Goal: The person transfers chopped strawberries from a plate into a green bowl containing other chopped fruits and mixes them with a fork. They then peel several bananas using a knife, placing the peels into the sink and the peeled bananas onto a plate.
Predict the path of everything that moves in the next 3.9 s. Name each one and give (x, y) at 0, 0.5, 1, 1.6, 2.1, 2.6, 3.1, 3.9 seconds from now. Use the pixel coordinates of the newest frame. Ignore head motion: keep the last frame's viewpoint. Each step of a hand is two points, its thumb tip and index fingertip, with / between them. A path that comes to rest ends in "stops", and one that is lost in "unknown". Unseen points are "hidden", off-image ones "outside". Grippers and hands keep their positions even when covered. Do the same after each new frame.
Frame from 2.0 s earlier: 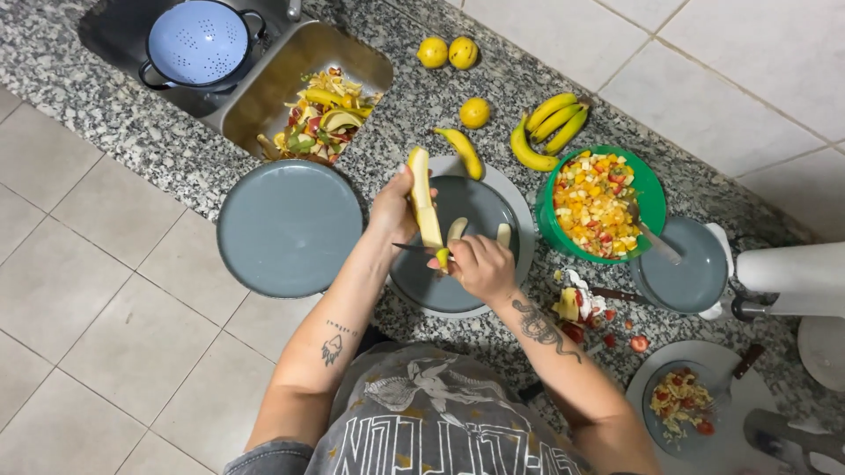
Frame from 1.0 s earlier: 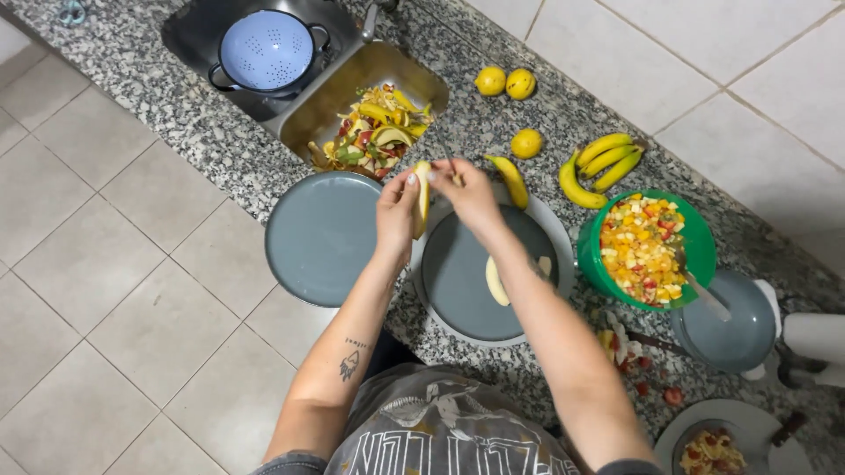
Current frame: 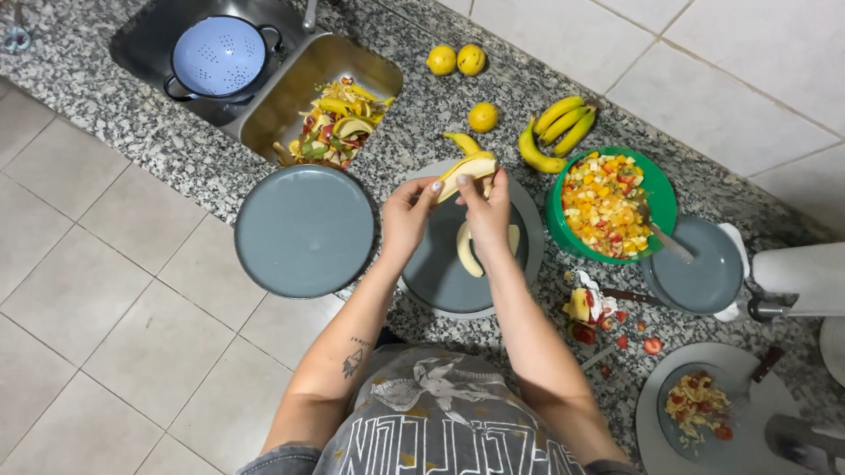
knife with pale yellow handle: (486, 189) (490, 194) (476, 222) (487, 205) (501, 237) (503, 214) stops
banana: (465, 175) (466, 183) (474, 183) (456, 201) (481, 206) (480, 195) stops
banana peel: hidden hidden hidden (446, 182) (386, 141) (359, 130) stops
left hand: (437, 184)/(437, 182) (429, 181)/(442, 187) (431, 182)/(440, 178) (431, 180)/(435, 176) (390, 136)/(382, 119) (481, 197)/(473, 185) (475, 192)/(468, 179) (480, 200)/(470, 180)
right hand: (462, 176)/(482, 162) (467, 179)/(487, 167) (481, 176)/(486, 173) (455, 201)/(464, 195) (487, 226)/(485, 207) (469, 223)/(488, 197) stops

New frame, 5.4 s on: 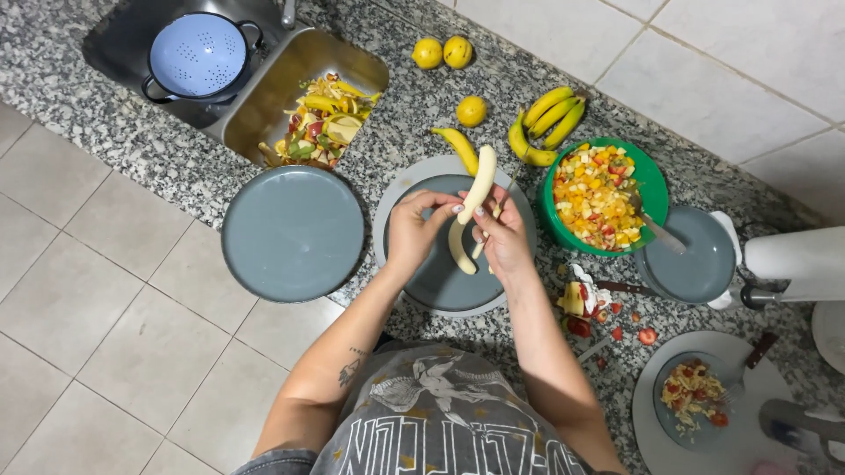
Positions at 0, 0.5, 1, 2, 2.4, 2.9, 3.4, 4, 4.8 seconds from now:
knife with pale yellow handle: (495, 215) (505, 214) (508, 207) (497, 189) (496, 194) (518, 194) (519, 217) (481, 140) (492, 151)
banana: (481, 183) (498, 177) (495, 170) (469, 171) (473, 166) (509, 152) (493, 208) (467, 222) (467, 222)
banana: (461, 148) (461, 148) (461, 148) (461, 148) (461, 148) (461, 148) (461, 148) (460, 137) (469, 171)
left hand: (463, 207)/(460, 201) (423, 188)/(425, 187) (342, 112)/(321, 107) (470, 161)/(462, 147) (464, 169)/(458, 163) (398, 152)/(399, 147) (298, 127)/(303, 123) (406, 136)/(401, 140) (453, 178)/(464, 154)
right hand: (476, 209)/(481, 186) (490, 202)/(498, 179) (485, 199)/(494, 172) (458, 202)/(481, 175) (454, 198)/(481, 172) (492, 179)/(514, 160) (485, 235)/(504, 211) (464, 167)/(483, 167) (480, 182)/(486, 176)

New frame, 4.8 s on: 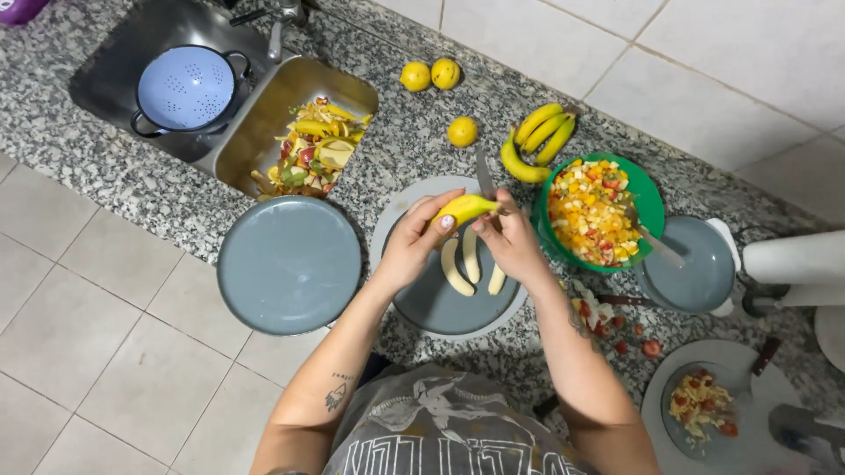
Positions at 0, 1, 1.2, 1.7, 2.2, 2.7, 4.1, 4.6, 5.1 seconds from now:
knife with pale yellow handle: (486, 185) (450, 225) (417, 265) (474, 294) (324, 90) (377, 175) (462, 182) (459, 212) (462, 205)
banana: (465, 210) (446, 250) (430, 224) (351, 198) (336, 215) (361, 198) (435, 200) (421, 206) (421, 206)
strip of banana peel: hidden (469, 239) (441, 276) (459, 306) (326, 84) hidden hidden hidden hidden
banana peel: hidden hidden hidden hidden hidden hidden hidden (420, 175) (387, 163)
left hand: (448, 216)/(459, 190) (440, 222)/(451, 211) (418, 199)/(434, 196) (334, 189)/(357, 182) (330, 201)/(339, 196) (351, 187)/(365, 188) (400, 205)/(406, 198) (401, 205)/(402, 200) (366, 181)/(361, 178)
right hand: (476, 217)/(481, 209) (467, 232)/(479, 227) (442, 263)/(457, 263) (467, 297)/(486, 288) (336, 104)/(349, 89) (356, 203)/(371, 182) (442, 189)/(441, 194) (446, 196)/(431, 207) (431, 221)/(434, 214)

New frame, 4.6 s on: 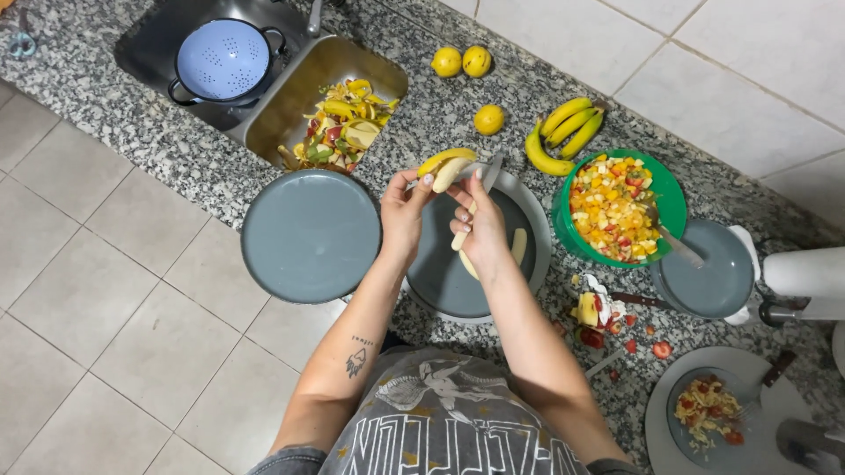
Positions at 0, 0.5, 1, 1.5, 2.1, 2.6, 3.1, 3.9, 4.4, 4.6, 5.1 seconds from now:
knife with pale yellow handle: (485, 186) (488, 180) (499, 181) (498, 165) (490, 159) (444, 225) (447, 184) (347, 43) (336, 25) (328, 27) (321, 20)
banana: (450, 173) (450, 174) (458, 160) (455, 178) (468, 196) (446, 175) (371, 162) (338, 188) (343, 191) (343, 196) (345, 205)
banana peel: (444, 158) (412, 144) (354, 108) stops
left hand: (429, 175)/(429, 172) (396, 150)/(391, 148) (459, 165)/(464, 159) (444, 180)/(459, 174) (459, 192)/(473, 183) (433, 177)/(448, 173) (362, 168)/(371, 153) (326, 192)/(335, 172) (331, 196)/(341, 177) (332, 201)/(341, 181) (334, 209)/(344, 189)
right hand: (474, 169)/(457, 181) (456, 193)/(459, 188) (462, 196)/(479, 174) (507, 178)/(496, 177) (483, 180)/(507, 187) (453, 233)/(475, 231) (443, 191)/(461, 187) (365, 51)/(351, 42) (353, 50)/(345, 27) (350, 45)/(337, 25) (312, 40)/(333, 32)

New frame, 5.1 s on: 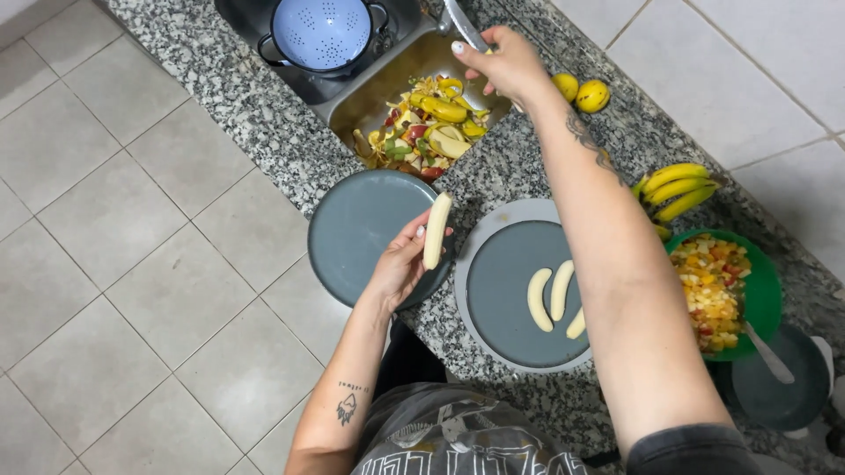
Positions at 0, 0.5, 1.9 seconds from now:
knife with pale yellow handle: (470, 33) (501, 66) (611, 350)
banana: (436, 230) (431, 241) (555, 262)
left hand: (424, 232)/(435, 210) (420, 240)/(437, 225) (544, 296)/(540, 255)
right hand: (456, 53)/(474, 45) (500, 102)/(502, 77) (611, 379)/(611, 363)

